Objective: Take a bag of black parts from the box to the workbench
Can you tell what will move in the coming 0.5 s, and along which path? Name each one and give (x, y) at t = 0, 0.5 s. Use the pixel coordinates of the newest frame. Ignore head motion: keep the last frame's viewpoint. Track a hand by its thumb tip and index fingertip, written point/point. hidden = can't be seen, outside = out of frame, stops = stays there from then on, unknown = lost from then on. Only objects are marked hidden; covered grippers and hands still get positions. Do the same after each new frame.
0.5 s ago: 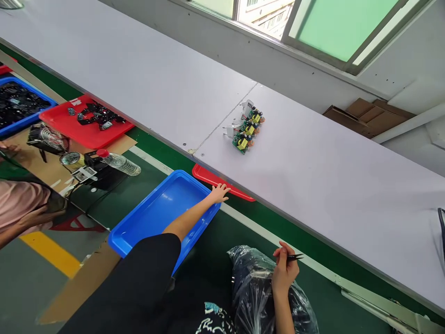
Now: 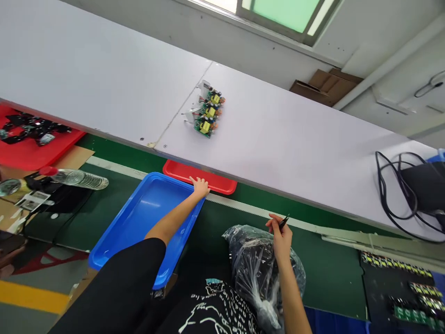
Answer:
left hand: (209, 187)/(206, 184) (195, 226)/(191, 216)
right hand: (275, 221)/(269, 219) (303, 285)/(294, 279)

